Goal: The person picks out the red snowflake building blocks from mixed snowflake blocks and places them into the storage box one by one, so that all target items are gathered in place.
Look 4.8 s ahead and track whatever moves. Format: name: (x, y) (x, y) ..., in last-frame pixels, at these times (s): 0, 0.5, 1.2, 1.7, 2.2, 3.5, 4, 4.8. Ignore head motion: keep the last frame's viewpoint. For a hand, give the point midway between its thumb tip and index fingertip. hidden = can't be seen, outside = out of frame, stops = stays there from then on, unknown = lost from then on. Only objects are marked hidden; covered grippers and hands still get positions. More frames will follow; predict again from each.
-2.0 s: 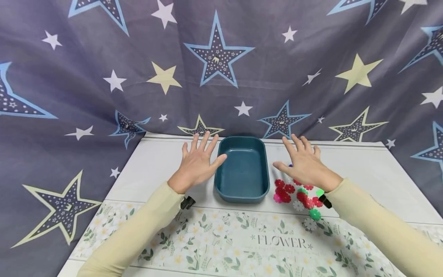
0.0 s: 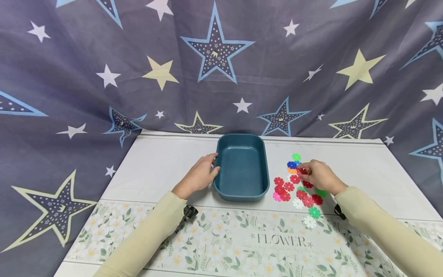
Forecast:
red snowflake block: (302, 171) (300, 166) (259, 151) (248, 153) stops
right hand: (294, 173) (292, 167) (252, 152) (242, 154) (241, 154) (241, 153) (260, 138) (286, 178)

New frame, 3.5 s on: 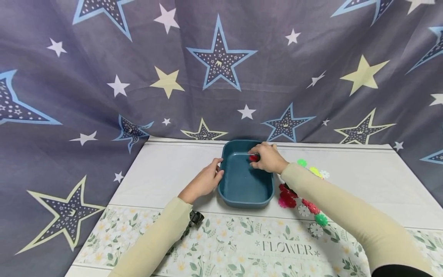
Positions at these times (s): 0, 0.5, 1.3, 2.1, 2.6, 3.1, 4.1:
right hand: (245, 159) (264, 143) (291, 184) (279, 191) (277, 188) (278, 188) (281, 187)

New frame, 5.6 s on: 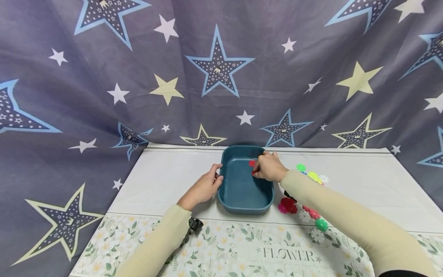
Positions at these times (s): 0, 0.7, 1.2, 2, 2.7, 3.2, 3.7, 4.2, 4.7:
red snowflake block: (287, 202) (287, 202) (287, 202) (287, 202) (287, 202) (288, 201) (286, 186) (263, 177) (255, 178)
right hand: (249, 173) (250, 170) (251, 163) (284, 174) (287, 201) (280, 204) (277, 189) (257, 177) (248, 180)

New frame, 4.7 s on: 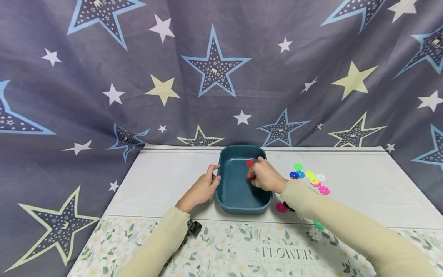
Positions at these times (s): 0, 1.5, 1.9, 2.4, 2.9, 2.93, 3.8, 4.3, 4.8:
red snowflake block: (296, 189) (296, 189) (296, 189) (296, 189) (297, 189) (297, 188) (294, 181) (270, 178) (255, 185)
right hand: (246, 180) (250, 177) (254, 165) (283, 174) (289, 192) (289, 192) (284, 184) (262, 180) (249, 187)

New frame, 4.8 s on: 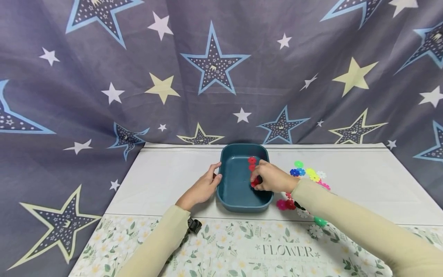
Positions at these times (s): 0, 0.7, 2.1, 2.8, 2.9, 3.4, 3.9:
red snowflake block: (291, 205) (291, 205) (291, 205) (291, 205) (289, 204) (288, 203) (284, 178)
right hand: (249, 185) (249, 188) (275, 174) (284, 205) (283, 206) (281, 205) (277, 181)

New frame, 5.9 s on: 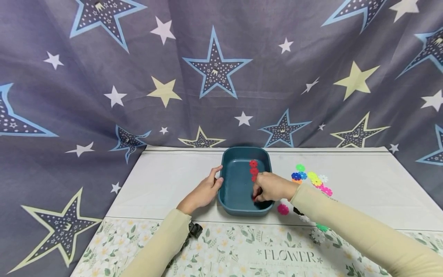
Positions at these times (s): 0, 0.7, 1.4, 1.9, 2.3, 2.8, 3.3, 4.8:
red snowflake block: (292, 198) (292, 198) (291, 198) (290, 198) (290, 203) (292, 204) (278, 177) (241, 174)
right hand: (251, 199) (268, 174) (284, 200) (281, 200) (282, 203) (283, 204) (270, 178) (236, 170)

